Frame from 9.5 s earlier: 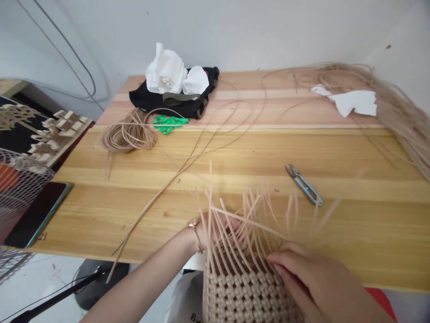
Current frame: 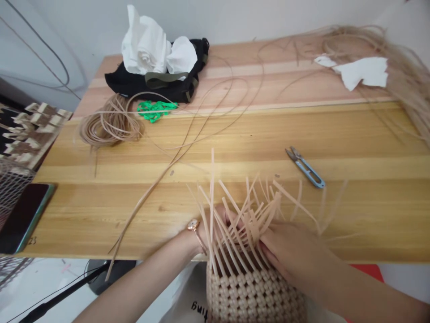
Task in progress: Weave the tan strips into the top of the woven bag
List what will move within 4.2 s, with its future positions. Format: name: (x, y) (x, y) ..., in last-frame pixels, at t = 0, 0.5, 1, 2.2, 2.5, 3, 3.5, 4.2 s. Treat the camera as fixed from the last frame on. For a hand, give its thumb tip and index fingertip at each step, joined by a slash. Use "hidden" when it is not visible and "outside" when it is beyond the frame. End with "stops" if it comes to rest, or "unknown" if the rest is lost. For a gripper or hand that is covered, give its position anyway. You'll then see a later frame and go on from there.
left hand: (254, 239)/(248, 243) (250, 244)/(244, 244) (245, 240)/(241, 241) unknown
right hand: (266, 238)/(237, 226) (264, 244)/(233, 221) (263, 242)/(235, 228) (258, 247)/(246, 244) (259, 244)/(252, 246) (254, 236)/(247, 236) (251, 237)/(247, 240) (257, 241)/(250, 238)

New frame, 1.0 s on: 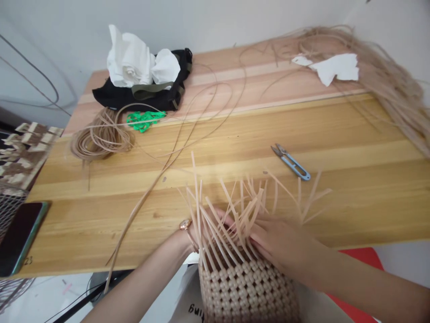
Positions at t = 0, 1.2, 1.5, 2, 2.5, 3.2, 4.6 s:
right hand: (255, 238)/(228, 227) (250, 243)/(239, 242) (251, 240)/(245, 242) (247, 233)/(241, 234) (244, 234)/(241, 237) (250, 237)/(243, 235) (253, 239)/(242, 237)

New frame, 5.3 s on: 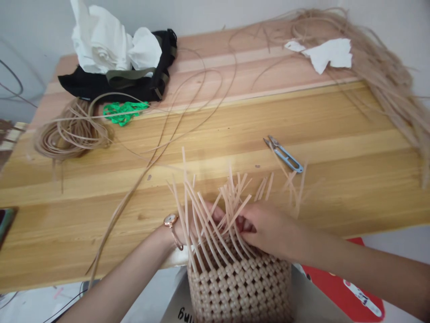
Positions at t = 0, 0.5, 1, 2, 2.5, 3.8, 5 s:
left hand: (226, 239)/(225, 238) (226, 240)/(226, 235) (225, 239)/(227, 237) (226, 240)/(226, 242) (225, 238)/(221, 236) (233, 234)/(232, 236) (245, 218)/(210, 155)
right hand: (243, 233)/(235, 234) (245, 233)/(237, 236) (241, 233)/(234, 238) (237, 235)/(224, 241) (230, 230)/(217, 236) (248, 237)/(242, 245) unknown

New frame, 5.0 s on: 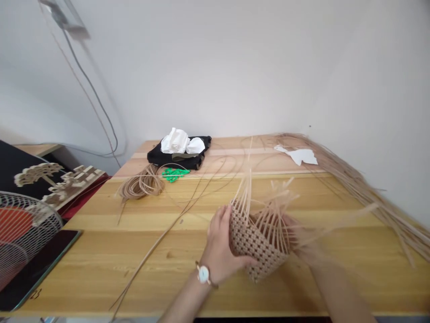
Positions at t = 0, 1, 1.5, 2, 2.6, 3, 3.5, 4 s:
left hand: (254, 263)/(231, 208) (244, 252)/(237, 242) (244, 252)/(239, 245) (258, 255)/(257, 250) (259, 273)/(259, 282) (255, 280)/(258, 293) (255, 266)/(259, 274) (250, 254)/(255, 252)

